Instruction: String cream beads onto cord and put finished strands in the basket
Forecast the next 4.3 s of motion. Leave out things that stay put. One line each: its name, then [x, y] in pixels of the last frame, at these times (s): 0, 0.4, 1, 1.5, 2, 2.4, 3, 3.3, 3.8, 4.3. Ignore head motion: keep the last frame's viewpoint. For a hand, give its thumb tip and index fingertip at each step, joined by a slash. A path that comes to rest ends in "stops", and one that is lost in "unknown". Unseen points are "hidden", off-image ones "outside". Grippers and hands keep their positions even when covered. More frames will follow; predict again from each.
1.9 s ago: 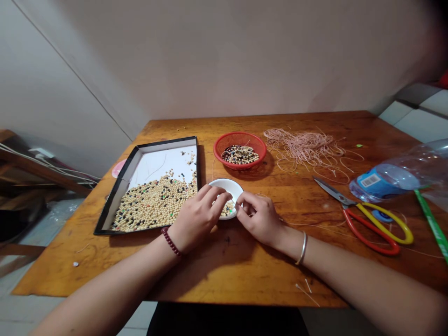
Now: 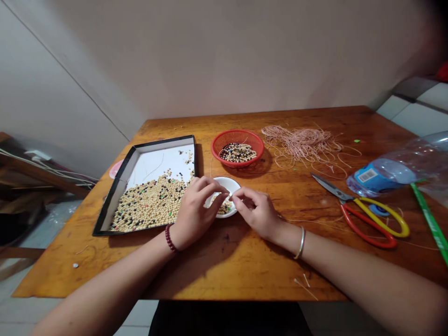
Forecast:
cord strung with cream beads: [237, 200] [244, 196] [247, 202] [246, 203] stops
left hand: [225, 195]/[226, 195] [226, 201]/[224, 193] [231, 210]/[224, 207] [229, 209]/[221, 208] [229, 206]/[221, 206] [226, 204]/[224, 205] [225, 200]/[224, 199] [225, 198]/[224, 194] [226, 196]/[223, 184] [227, 198]/[226, 197]

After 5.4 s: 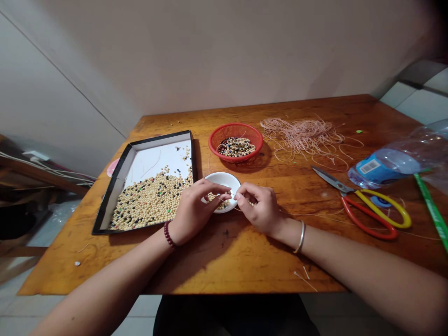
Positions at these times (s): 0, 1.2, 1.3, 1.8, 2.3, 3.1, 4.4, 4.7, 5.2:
left hand: [226, 196]/[229, 193] [229, 198]/[230, 191] [229, 199]/[231, 191] [228, 198]/[232, 190] [229, 198]/[232, 191] [230, 201]/[235, 193] [229, 197]/[228, 196] [227, 194]/[225, 195] [220, 190]/[218, 189]
right hand: [236, 196]/[239, 205] [237, 197]/[240, 205] [237, 197]/[240, 205] [236, 197]/[239, 205] [237, 198]/[240, 206] [237, 199]/[240, 208] [242, 191]/[236, 201] [239, 190]/[229, 192] [233, 200]/[232, 202]

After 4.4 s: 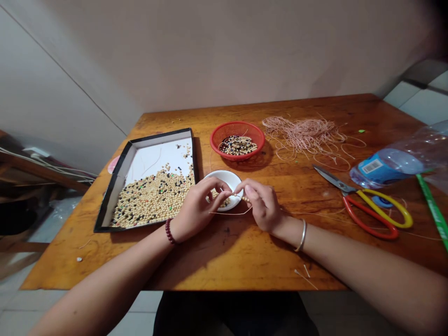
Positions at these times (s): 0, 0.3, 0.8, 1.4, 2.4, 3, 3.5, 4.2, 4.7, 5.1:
left hand: [230, 195]/[230, 194] [229, 192]/[227, 193] [221, 188]/[220, 187] [228, 205]/[222, 203] [226, 202]/[221, 200] [230, 196]/[228, 194] [230, 194]/[227, 193] [229, 192]/[230, 190] [226, 193]/[226, 184] [229, 199]/[227, 186]
right hand: [244, 189]/[237, 199] [241, 189]/[231, 190] [235, 198]/[233, 200] [237, 201]/[235, 204] [237, 200]/[236, 203] [239, 195]/[238, 200] [239, 195]/[238, 200] [239, 193]/[239, 198] [239, 193]/[236, 194] [239, 193]/[230, 186]

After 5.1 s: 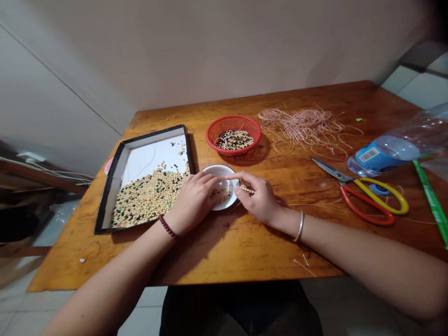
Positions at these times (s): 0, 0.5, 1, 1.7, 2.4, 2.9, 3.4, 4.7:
left hand: [227, 195]/[224, 181] [228, 198]/[224, 186] [228, 199]/[223, 192] [225, 194]/[221, 186] [225, 199]/[224, 195] [225, 196]/[220, 195] [224, 195]/[218, 196] [225, 194]/[224, 193]
right hand: [237, 188]/[227, 181] [236, 187]/[227, 183] [236, 188]/[228, 187] [235, 187]/[231, 188] [235, 188]/[233, 190] [235, 188]/[232, 190] [230, 188]/[233, 191] [231, 191]/[235, 196]

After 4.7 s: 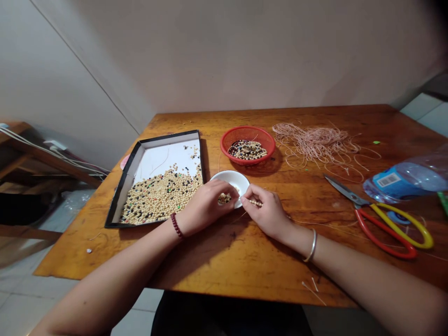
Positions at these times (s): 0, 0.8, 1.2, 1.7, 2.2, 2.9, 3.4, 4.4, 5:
left hand: [237, 201]/[236, 200] [238, 199]/[238, 196] [236, 196]/[232, 192] [236, 194]/[230, 191] [236, 196]/[229, 192] [238, 196]/[229, 193] [237, 196]/[229, 195] [239, 198]/[234, 191] [238, 198]/[237, 194]
right hand: [243, 199]/[246, 204] [244, 198]/[245, 201] [245, 195]/[239, 193] [244, 193]/[244, 195] [245, 195]/[247, 198] [246, 195]/[249, 199] [245, 196]/[248, 199] [248, 189]/[247, 197] [260, 178]/[245, 193]

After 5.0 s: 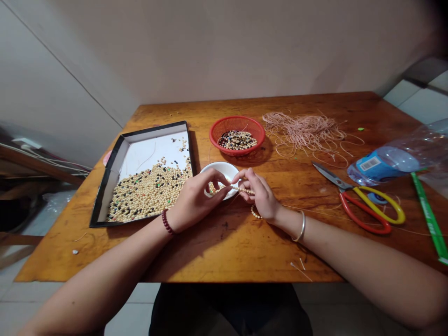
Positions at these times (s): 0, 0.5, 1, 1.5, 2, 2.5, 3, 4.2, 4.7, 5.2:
cord strung with cream beads: [245, 190] [246, 188] [244, 188] [238, 185] [220, 184] [217, 183] [233, 167] [233, 167] [231, 168] [240, 175]
left hand: [227, 190]/[225, 185] [221, 180]/[218, 177] [226, 185]/[229, 178] [219, 180]/[219, 181] [211, 173]/[212, 176] [209, 172]/[210, 175] [228, 185]/[227, 187] [227, 185]/[227, 185] [224, 183]/[223, 186] [228, 189]/[228, 191]
right hand: [248, 168]/[234, 184] [260, 159]/[235, 181] [249, 165]/[233, 184] [250, 165]/[233, 183] [227, 189]/[225, 197] [223, 197]/[219, 197] [231, 178]/[228, 186] [233, 178]/[229, 180] [242, 173]/[237, 169] [240, 172]/[234, 174]

